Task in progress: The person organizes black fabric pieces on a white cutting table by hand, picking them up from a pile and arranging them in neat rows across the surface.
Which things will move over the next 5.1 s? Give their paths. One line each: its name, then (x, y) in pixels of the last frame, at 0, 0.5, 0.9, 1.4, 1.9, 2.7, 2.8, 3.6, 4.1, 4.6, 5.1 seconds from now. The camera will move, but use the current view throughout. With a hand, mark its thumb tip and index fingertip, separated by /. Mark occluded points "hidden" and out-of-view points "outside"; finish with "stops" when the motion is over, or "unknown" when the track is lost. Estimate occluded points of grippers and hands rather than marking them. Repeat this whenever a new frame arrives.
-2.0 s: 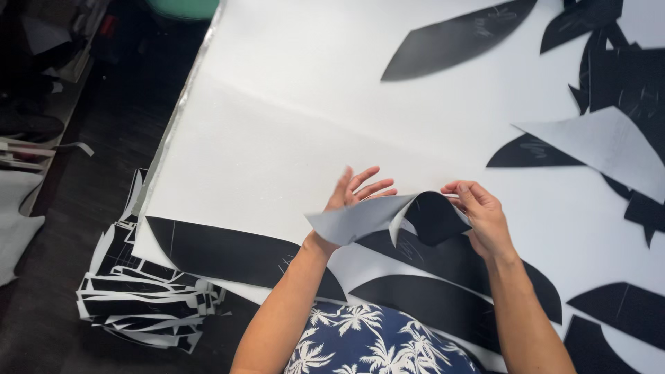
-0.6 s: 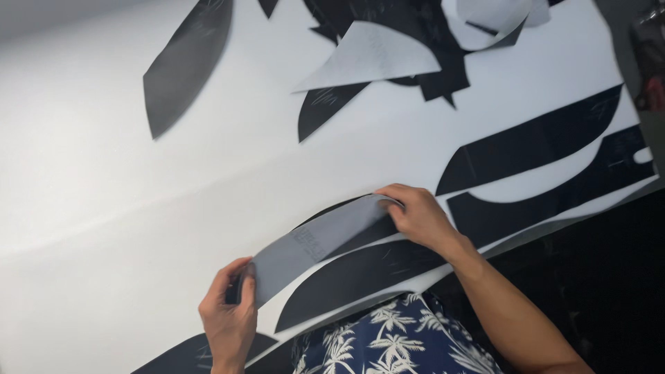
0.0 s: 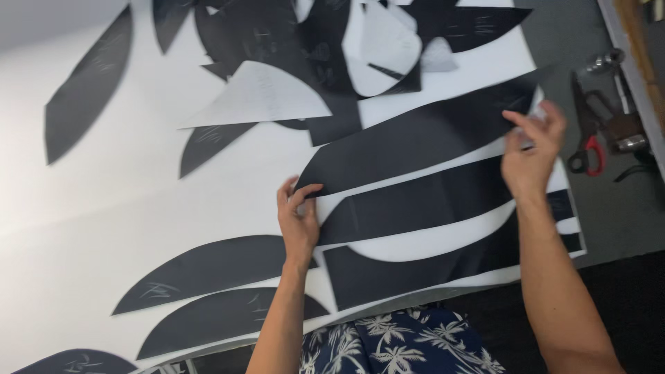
long black fabric strip with pointed ends: (416, 140) (406, 144) (405, 156) (401, 155) (397, 154) (403, 158) (403, 156) (421, 149) stops
black fabric panel with slanted end: hidden hidden hidden hidden hidden hidden hidden (349, 206) (265, 211) (220, 229) (215, 193)
left hand: (313, 196)/(318, 184) (320, 182)/(308, 176) (318, 184)/(308, 175) (310, 187)/(303, 183) (309, 187)/(304, 185) (314, 191)/(293, 174) (314, 191)/(289, 171) (317, 213)/(348, 209) (180, 235)/(214, 262) (105, 280)/(105, 273) (118, 265)/(115, 260)
right hand: (514, 136)/(506, 117) (516, 115)/(514, 121) (517, 129)/(521, 131) (511, 129)/(517, 130) (512, 125)/(517, 127) (508, 111)/(523, 89) (487, 96)/(493, 70) (413, 224)/(401, 219) (346, 214)/(330, 208) (269, 217)/(269, 205) (237, 157)/(243, 150)

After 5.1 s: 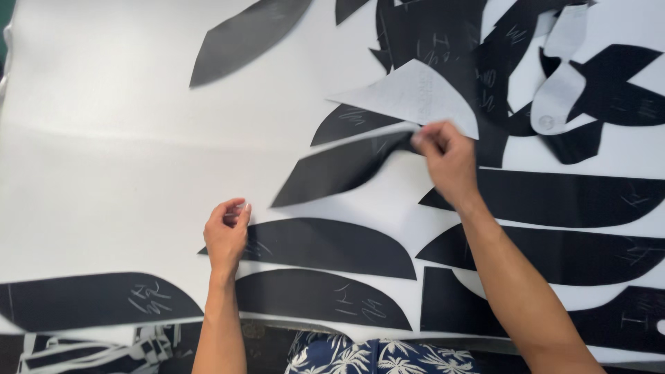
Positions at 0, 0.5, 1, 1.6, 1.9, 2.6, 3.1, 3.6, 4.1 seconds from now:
black fabric panel with slanted end: (343, 168) (364, 99) stops
dome-shaped black fabric panel: hidden hidden hidden (446, 107) (342, 166) (360, 166) (317, 188) (327, 185) (321, 188)
bunch of black and pale fabric pieces: (452, 47) (455, 32) (449, 33) (439, 36) stops
left hand: (247, 206)/(243, 201) (248, 202)/(245, 195) (249, 204)/(248, 198) (261, 199)/(258, 194) (329, 175)/(308, 162) (346, 153)/(350, 152) (234, 201)/(229, 190) (235, 189)/(232, 185) (227, 194)/(224, 193)
right hand: (419, 139)/(424, 134) (458, 98)/(482, 74) unknown

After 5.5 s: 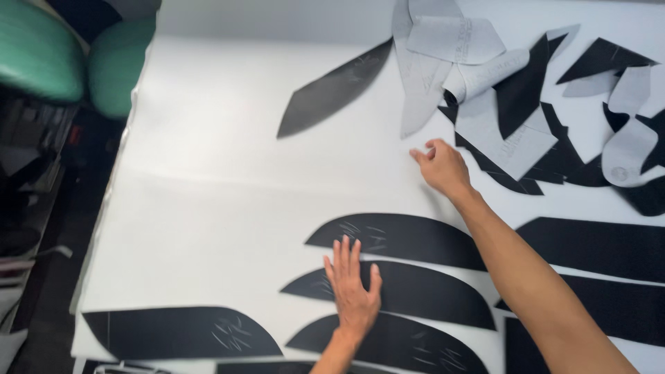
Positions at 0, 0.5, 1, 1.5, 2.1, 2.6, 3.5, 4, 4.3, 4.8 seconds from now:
curved black fabric panel with chalk marks: (421, 88) (392, 131) (355, 194) (201, 286) (205, 291) (198, 295) (196, 288) (201, 286) stops
left hand: (374, 267)/(356, 240) (329, 236)/(337, 226) (331, 239)/(344, 241) (86, 297)/(108, 283) (121, 285)/(110, 284) (101, 299)/(99, 301) (106, 296)/(103, 296) (108, 294)/(103, 291) (101, 300)/(98, 297) (105, 297)/(103, 291)
right hand: (415, 155)/(429, 149) (374, 188)/(383, 195) (346, 255)/(364, 217) (252, 292)/(251, 285) (257, 299)/(266, 294) (259, 300)/(266, 296) (256, 296)/(265, 290) (308, 249)/(314, 228) (334, 231)/(339, 210) (393, 178)/(397, 167)

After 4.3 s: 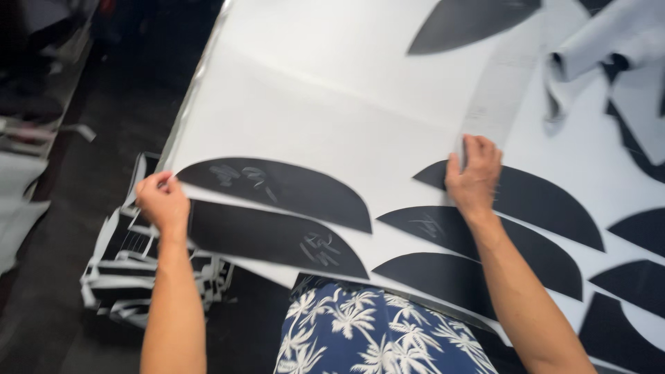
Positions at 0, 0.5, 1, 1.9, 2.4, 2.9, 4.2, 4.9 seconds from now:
curved black fabric panel with chalk line: hidden hidden hidden hidden hidden hidden (393, 165) (299, 151)
triangular black fabric piece with pale backing: hidden (582, 37) (553, 77) (535, 87) stops
bunch of black and pale fabric pieces: (623, 73) (623, 73) (623, 73) (623, 73) outside hidden (614, 67) (614, 67)
left hand: (173, 179)/(171, 174) (179, 176)/(175, 169) (174, 181)/(169, 173) (185, 187)/(167, 175) (230, 178)/(223, 166) (234, 180)/(230, 170) (376, 172)/(380, 142) (217, 145)/(214, 144)
right hand: (453, 157)/(468, 135) (532, 114)/(541, 104) (522, 120)/(521, 101) outside outside unknown

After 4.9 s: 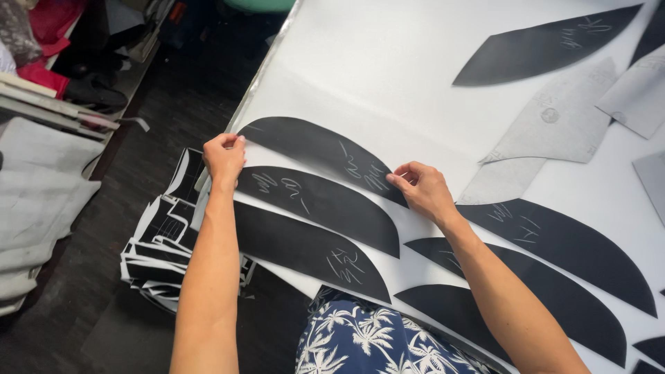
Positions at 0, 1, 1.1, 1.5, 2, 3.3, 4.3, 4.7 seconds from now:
black fabric panel with slanted end: (501, 180) (501, 180) (501, 180) (501, 180) (501, 180) hidden (392, 123) (364, 111)
left hand: (242, 137)/(240, 136) (239, 147)/(235, 148) (237, 146)/(234, 147) (237, 148)/(234, 149) (236, 148)/(231, 147) (331, 165)/(322, 140) (320, 104)/(303, 93) (290, 101)/(281, 78)
right hand: (393, 175)/(398, 177) (393, 173)/(397, 175) (393, 174)/(398, 176) (391, 177)/(399, 178) (389, 175)/(397, 174) outside (447, 139)/(457, 123) (428, 127)/(433, 119)

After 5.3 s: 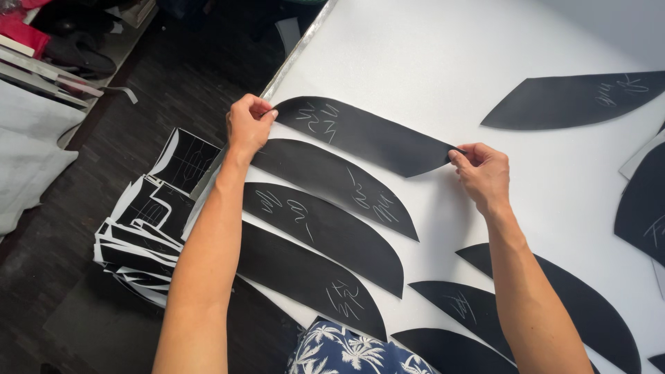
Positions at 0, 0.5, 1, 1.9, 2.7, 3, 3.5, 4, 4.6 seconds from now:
black fabric panel with slanted end: (364, 135) (364, 132) (366, 109) stops
leaf-shaped black fabric panel: (572, 101) (572, 101) (573, 82) (517, 206) (524, 208) (651, 140) outside stops
triangular black fabric piece with pale backing: (643, 203) (643, 203) (643, 203) (643, 203) (643, 203) (643, 203) outside outside outside
left hand: (276, 114)/(268, 109) (269, 105)/(263, 102) (311, 129)/(314, 113) (438, 188)/(429, 167) (438, 169)/(432, 169) (520, 146)/(517, 138) (400, 215)/(405, 209) (414, 217)/(419, 211) (507, 212)/(524, 166)
right hand: (452, 152)/(454, 152) (463, 147)/(467, 148) (510, 107)/(508, 105) (577, 226)/(588, 211) (579, 237)/(625, 222) outside (596, 210)/(628, 198) outside (640, 187)/(633, 166)

